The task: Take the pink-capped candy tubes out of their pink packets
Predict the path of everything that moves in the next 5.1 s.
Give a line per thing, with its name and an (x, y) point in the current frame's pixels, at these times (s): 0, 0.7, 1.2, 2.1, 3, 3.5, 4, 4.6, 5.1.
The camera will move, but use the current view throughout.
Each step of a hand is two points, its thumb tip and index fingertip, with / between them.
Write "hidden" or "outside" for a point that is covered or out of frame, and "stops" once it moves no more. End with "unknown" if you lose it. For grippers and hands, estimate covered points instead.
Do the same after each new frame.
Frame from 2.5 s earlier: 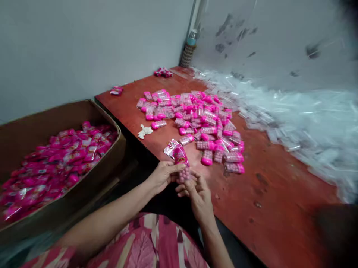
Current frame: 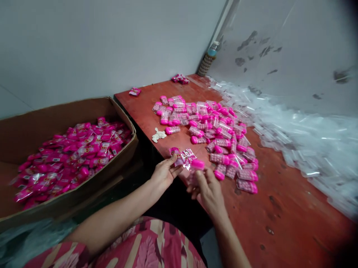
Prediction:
pink-capped candy tube: (195, 172) (193, 180) (194, 177) hidden hidden hidden hidden hidden hidden
pink printed packet: (177, 157) (196, 162) (196, 164) hidden hidden hidden hidden hidden hidden
pink-capped candy tube: (220, 171) (220, 171) (220, 171) (220, 171) (220, 171) (217, 172) (199, 182) (198, 179) (197, 177)
pink printed packet: hidden hidden hidden hidden (190, 169) (186, 169) (192, 165) (198, 164) (194, 163)
left hand: (177, 155)/(176, 157) (196, 165)/(195, 167) (197, 172)/(196, 176) (186, 158)/(186, 149) (190, 171)/(189, 175) (188, 167)/(187, 170) (191, 161)/(190, 163) (200, 169)/(196, 176) (200, 172)/(199, 178)
right hand: (199, 171)/(196, 170) (196, 179)/(191, 179) (198, 178)/(194, 178) (199, 175)/(197, 178) (195, 172)/(194, 165) (225, 173)/(216, 166) (196, 185)/(192, 183) (194, 181)/(190, 182) (194, 179)/(191, 184)

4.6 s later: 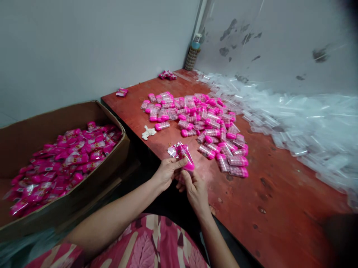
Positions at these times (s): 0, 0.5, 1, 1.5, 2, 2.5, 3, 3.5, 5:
pink-capped candy tube: (188, 170) (186, 168) (184, 167) (182, 167) (127, 133) hidden hidden hidden hidden
pink printed packet: (185, 156) (182, 155) (179, 150) (178, 151) (120, 131) hidden hidden hidden hidden
pink-capped candy tube: (206, 152) (206, 152) (206, 152) (206, 152) (206, 152) (206, 152) (206, 152) (206, 152) (186, 173)
pink printed packet: hidden hidden hidden hidden hidden hidden (180, 160) (168, 142) (181, 158)
left hand: (188, 160)/(185, 167) (188, 162)/(188, 169) (185, 161)/(185, 165) (182, 160)/(183, 165) (130, 139)/(144, 136) (177, 152)/(180, 148) (181, 157)/(182, 150) (168, 146)/(167, 149) (179, 155)/(179, 158)
right hand: (184, 172)/(181, 174) (183, 170)/(181, 175) (187, 175)/(186, 168) (184, 176)/(185, 173) (185, 166)/(187, 166) (190, 164)/(190, 167) (189, 155)/(193, 149) (183, 148)/(186, 144) (183, 178)/(179, 180)

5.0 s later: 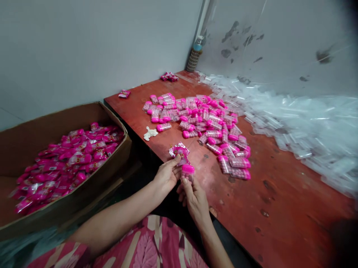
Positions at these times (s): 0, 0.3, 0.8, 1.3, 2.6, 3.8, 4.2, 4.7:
pink-capped candy tube: (224, 164) (224, 164) (224, 164) (224, 164) (224, 164) (216, 163) (189, 173) (187, 169)
left hand: (180, 156)/(180, 159) (184, 157)/(183, 163) (189, 163)/(189, 168) (191, 170)/(191, 174) (174, 161)/(173, 151) (180, 157)/(181, 160) (179, 156)/(179, 157) (186, 160)/(186, 165)
right hand: (184, 179)/(180, 181) (185, 176)/(180, 178) (185, 175)/(182, 179) (185, 176)/(182, 181) (190, 162)/(189, 164) (214, 167)/(220, 168) (188, 176)/(184, 181) (185, 173)/(182, 177)

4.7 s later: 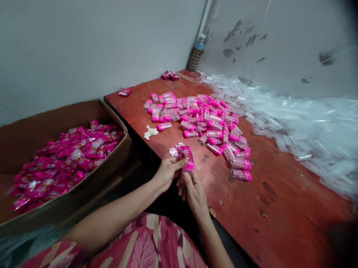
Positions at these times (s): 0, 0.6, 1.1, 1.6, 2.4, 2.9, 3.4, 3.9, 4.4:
pink printed packet: hidden hidden hidden hidden hidden (181, 151) (188, 155) (189, 164) (179, 155)
left hand: (187, 160)/(187, 165) (188, 162)/(188, 166) (188, 171)/(189, 175) (189, 175)/(184, 183) (123, 132)/(140, 135) (178, 152)/(181, 149) (185, 158)/(185, 154) (190, 166)/(188, 167) (178, 153)/(179, 155)
right hand: (185, 173)/(182, 177) (187, 176)/(185, 172) (190, 175)/(190, 174) (172, 179)/(181, 157) (194, 166)/(197, 153) (191, 162)/(190, 155) (193, 156)/(195, 149) (244, 157)/(253, 171) (215, 162)/(217, 158)

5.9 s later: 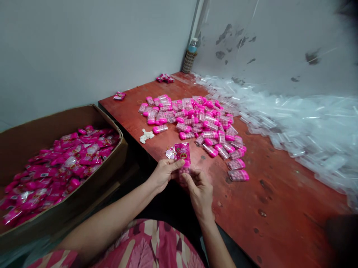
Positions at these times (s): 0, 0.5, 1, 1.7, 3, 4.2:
pink printed packet: (182, 153) (181, 153) (179, 155) (175, 156) hidden hidden
left hand: (185, 162)/(185, 166) (182, 162)/(184, 168) (184, 164)/(183, 169) (181, 167)/(182, 168) (176, 156)/(180, 149) (183, 167)/(182, 167)
right hand: (185, 174)/(187, 170) (184, 175)/(185, 172) (183, 177)/(185, 172) (181, 177)/(184, 169) (188, 170)/(187, 168) (235, 165)/(242, 174)

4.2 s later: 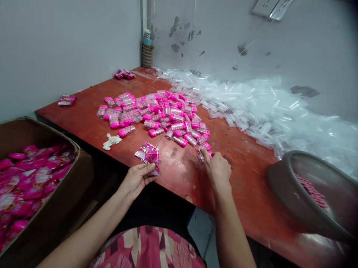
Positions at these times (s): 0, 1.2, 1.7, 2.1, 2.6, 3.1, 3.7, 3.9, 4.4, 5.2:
pink-capped candy tube: (204, 157) (155, 171) (154, 170) (150, 171) hidden hidden hidden hidden hidden hidden
pink printed packet: (153, 164) (151, 159) (155, 157) (150, 156) hidden hidden hidden hidden hidden hidden
pink-capped candy tube: (198, 149) (198, 149) (198, 149) (198, 149) (198, 149) (198, 149) (198, 149) (198, 149) (201, 146) (149, 173)
pink printed packet: hidden hidden hidden hidden hidden hidden (135, 160) (137, 158) (141, 158) (145, 158)
left hand: (155, 165)/(155, 166) (153, 161)/(154, 166) (158, 167)/(159, 174) (155, 165)/(158, 168) (113, 159)/(116, 147) (145, 157)/(147, 151) (136, 157)/(139, 160) (136, 158)/(137, 160) (141, 158)/(141, 158) (144, 154)/(147, 158)
right hand: (200, 150)/(209, 156) (155, 174)/(156, 177) (156, 174)/(156, 180) (158, 176)/(160, 169) (157, 168)/(159, 171) (157, 161)/(159, 157) (152, 154)/(155, 148) (153, 153)/(156, 144) (198, 143)/(209, 145) (150, 176)/(151, 175)

